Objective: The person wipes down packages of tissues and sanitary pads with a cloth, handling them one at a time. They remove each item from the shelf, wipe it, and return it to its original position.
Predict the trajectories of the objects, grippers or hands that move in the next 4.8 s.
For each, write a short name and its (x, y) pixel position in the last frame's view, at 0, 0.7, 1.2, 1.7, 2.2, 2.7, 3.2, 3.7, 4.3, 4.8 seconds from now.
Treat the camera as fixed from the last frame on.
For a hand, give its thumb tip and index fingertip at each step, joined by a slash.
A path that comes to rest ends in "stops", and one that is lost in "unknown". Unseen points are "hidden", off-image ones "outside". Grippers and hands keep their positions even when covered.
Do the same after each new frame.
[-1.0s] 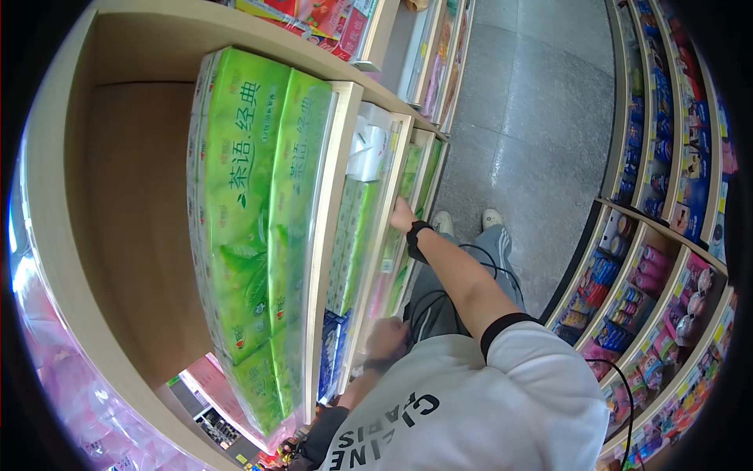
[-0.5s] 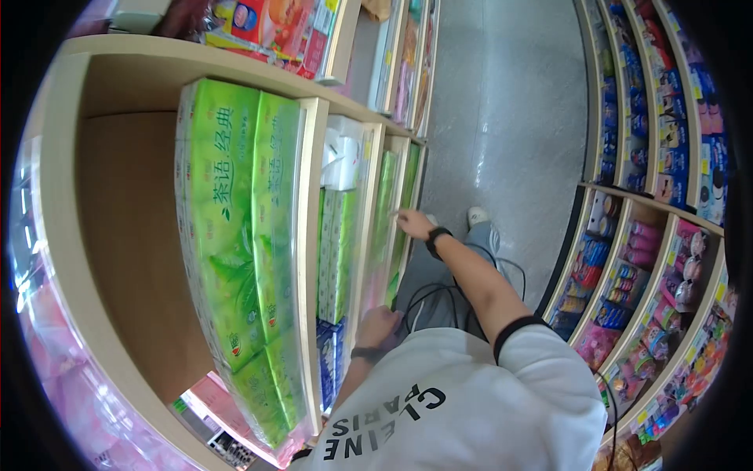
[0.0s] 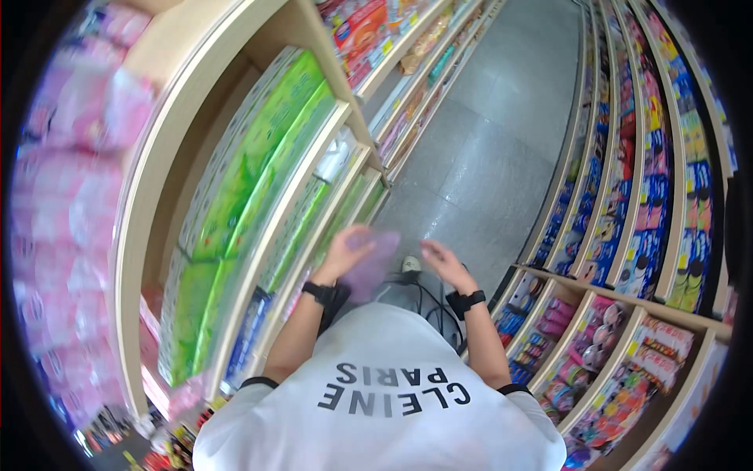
purple cloth: (372, 264) (323, 358) (324, 409) (341, 429) (334, 432) (338, 412) (396, 338) (437, 325) (411, 359) (426, 351)
long pink tissue pack: (298, 295) (298, 295) (298, 295) (298, 295) (298, 295) (298, 295) (298, 295) (298, 295) (304, 280) (314, 300)
left hand: (370, 250)/(366, 231) (302, 383)/(292, 357) (340, 429)/(324, 419) (348, 442)/(325, 424) (329, 443)/(310, 437) (318, 418)/(312, 410) (319, 375)/(313, 366) (308, 318)/(297, 307) (306, 287)/(294, 273) (305, 312)/(304, 296)
right hand: (426, 252)/(422, 244) (339, 320)/(323, 309) (338, 399)/(336, 383) (344, 415)/(347, 410) (337, 416)/(333, 404) (347, 412)/(339, 399) (415, 319)/(403, 314) (460, 324)/(450, 316) (436, 364)/(431, 357) (449, 358)/(446, 351)

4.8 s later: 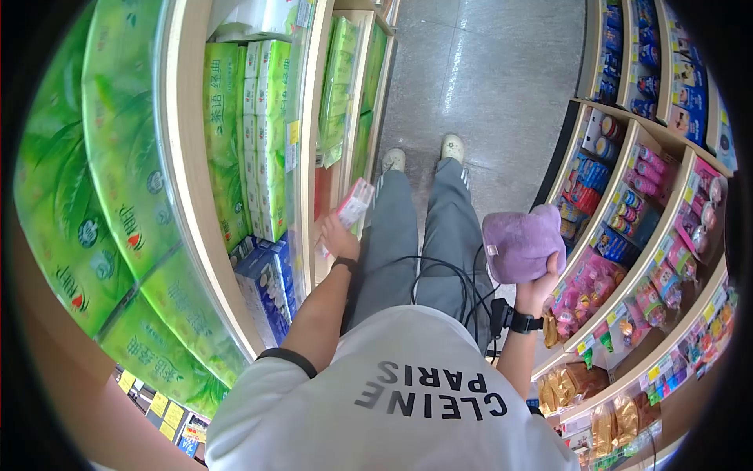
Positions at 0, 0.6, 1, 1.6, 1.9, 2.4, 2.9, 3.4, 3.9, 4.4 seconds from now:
purple cloth: (524, 244) (536, 178) (598, 181) (383, 331) (420, 282) (361, 319) (307, 460) (341, 448) (354, 429) (306, 381)
long pink tissue pack: (349, 210) (368, 225) (336, 271) (344, 350) (353, 353) (352, 369) (355, 446) (336, 454) (343, 431) (362, 383)
left hand: (344, 231)/(335, 210) (358, 251)/(344, 231) (349, 291)/(319, 283) (357, 363)/(337, 363) (365, 364)/(344, 365) (366, 378)/(347, 379) (340, 451)/(323, 437) (331, 459)/(315, 452) (327, 440)/(319, 427) (326, 406)/(311, 370)
right hand: (557, 252)/(548, 238) (512, 232)/(508, 214) (541, 170)/(542, 168) (394, 322)/(387, 323) (434, 302)/(428, 297) (379, 325)/(371, 318) (337, 456)/(315, 468) (361, 447)/(344, 453) (383, 435)/(364, 432) (372, 402)/(336, 373)

